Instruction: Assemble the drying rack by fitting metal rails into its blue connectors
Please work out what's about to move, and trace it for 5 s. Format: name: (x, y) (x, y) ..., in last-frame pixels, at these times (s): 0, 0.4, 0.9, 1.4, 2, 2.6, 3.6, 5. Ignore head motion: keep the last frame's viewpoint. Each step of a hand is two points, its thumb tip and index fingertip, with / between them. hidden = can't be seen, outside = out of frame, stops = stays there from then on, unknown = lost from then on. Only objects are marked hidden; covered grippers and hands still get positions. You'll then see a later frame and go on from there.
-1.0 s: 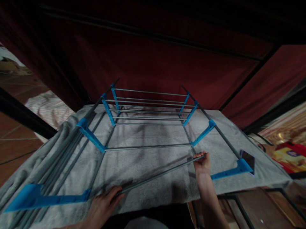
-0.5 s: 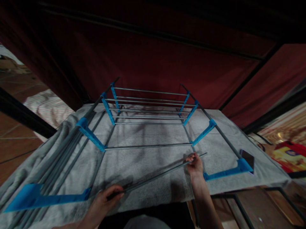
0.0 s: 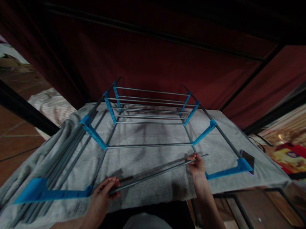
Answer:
grey metal rail: (158, 173) (157, 167) (153, 162) (150, 163) (150, 162) (152, 161) (156, 160) (151, 157)
left hand: (117, 180)/(116, 181) (113, 168)/(114, 172) (114, 164)/(115, 167) (131, 165)/(129, 164) (142, 162)/(141, 161) (125, 160)/(126, 159) (99, 163)/(105, 161) (119, 163)/(118, 161)
right hand: (194, 154)/(197, 156) (193, 154)/(196, 156) (189, 151)/(192, 152) (186, 152)/(189, 152) (185, 154)/(189, 154) (194, 157)/(197, 156) (202, 155)/(200, 154) (187, 152)/(187, 150)

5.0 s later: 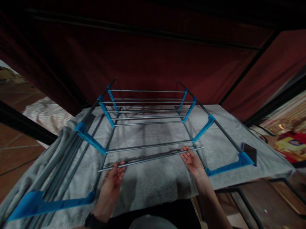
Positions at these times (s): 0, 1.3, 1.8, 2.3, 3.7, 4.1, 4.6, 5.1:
right hand: (188, 150)/(188, 148) (191, 142)/(193, 144) (190, 144)/(192, 143) (188, 147)/(190, 147) (190, 154)/(191, 153) (187, 151)/(188, 150) (181, 149)/(182, 149) (182, 148)/(183, 150)

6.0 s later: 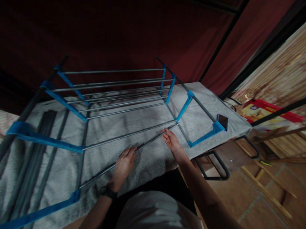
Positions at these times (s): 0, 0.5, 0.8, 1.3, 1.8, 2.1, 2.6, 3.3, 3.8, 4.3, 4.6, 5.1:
grey metal rail: (138, 149) (138, 148) (137, 145) (137, 146) (136, 147) (134, 146) (136, 145) (150, 139) (144, 142) (145, 143) (144, 144) (139, 144)
left hand: (133, 155)/(137, 149) (134, 154)/(137, 149) (134, 151)/(135, 148) (134, 150)/(135, 147) (133, 150)/(134, 148) (131, 150)/(133, 147) (138, 149)/(139, 144) (123, 152)/(125, 152) (125, 151)/(131, 149) (126, 152)/(131, 149) (126, 154)/(131, 148) (125, 154)/(126, 150)
right hand: (166, 131)/(168, 132) (172, 127)/(172, 126) (170, 126)/(171, 126) (171, 127)/(170, 127) (172, 125)/(171, 126) (173, 125)/(174, 126) (169, 129)/(170, 129) (172, 133)/(172, 131) (164, 134)/(166, 133) (165, 136)/(166, 134) (165, 136)/(166, 135) (166, 134)/(167, 132)

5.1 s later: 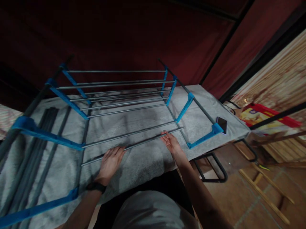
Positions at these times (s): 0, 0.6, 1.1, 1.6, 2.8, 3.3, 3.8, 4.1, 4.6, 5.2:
left hand: (125, 153)/(125, 149) (124, 153)/(123, 150) (126, 153)/(127, 150) (127, 154)/(127, 151) (127, 157)/(127, 152) (127, 157)/(128, 154) (129, 159)/(130, 155) (121, 157)/(122, 154) (129, 149)/(131, 146) (129, 149)/(132, 147)
right hand: (166, 134)/(166, 133) (173, 128)/(173, 129) (172, 128)/(171, 130) (171, 128)/(171, 130) (174, 127)/(174, 127) (167, 130)/(168, 133) (162, 134)/(164, 136) stops

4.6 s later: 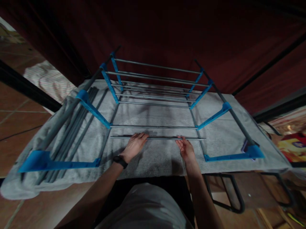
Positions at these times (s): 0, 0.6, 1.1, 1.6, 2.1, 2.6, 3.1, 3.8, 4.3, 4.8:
grey metal rail: (158, 137) (160, 137) (159, 137) (157, 136) (163, 126) (178, 111) (163, 96) (142, 120) (146, 125) (147, 127)
left hand: (146, 140)/(149, 138) (146, 140)/(148, 139) (146, 141)/(150, 137) (144, 142)/(145, 139) (145, 136)/(146, 131) (162, 135)/(163, 130) (146, 115)/(142, 104) (92, 98)/(100, 93) (83, 99)/(89, 99) (81, 98)/(87, 100)
right hand: (182, 138)/(183, 138) (182, 138)/(183, 140) (182, 138)/(183, 140) (185, 136)/(185, 137) (181, 120)/(179, 119) (176, 110)/(173, 107) (166, 117)/(163, 113) (162, 131)/(158, 127) (180, 137)/(177, 133) unknown

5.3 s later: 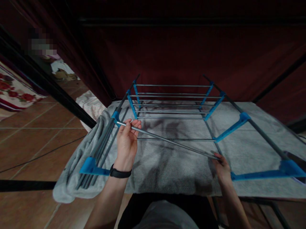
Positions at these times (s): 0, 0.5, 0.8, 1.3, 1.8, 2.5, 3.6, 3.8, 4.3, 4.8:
grey metal rail: (171, 141) (172, 142) (171, 140) (168, 137) (167, 136) (168, 135) (158, 138) (156, 136) (153, 135) (156, 137)
left hand: (130, 121)/(131, 121) (137, 123)/(137, 124) (142, 122)/(142, 123) (152, 123)/(152, 123) (160, 123)/(158, 123) (171, 126)/(169, 125) (176, 134)/(174, 132) (174, 134)/(172, 132) (175, 143)/(173, 140) (177, 145)/(175, 144)

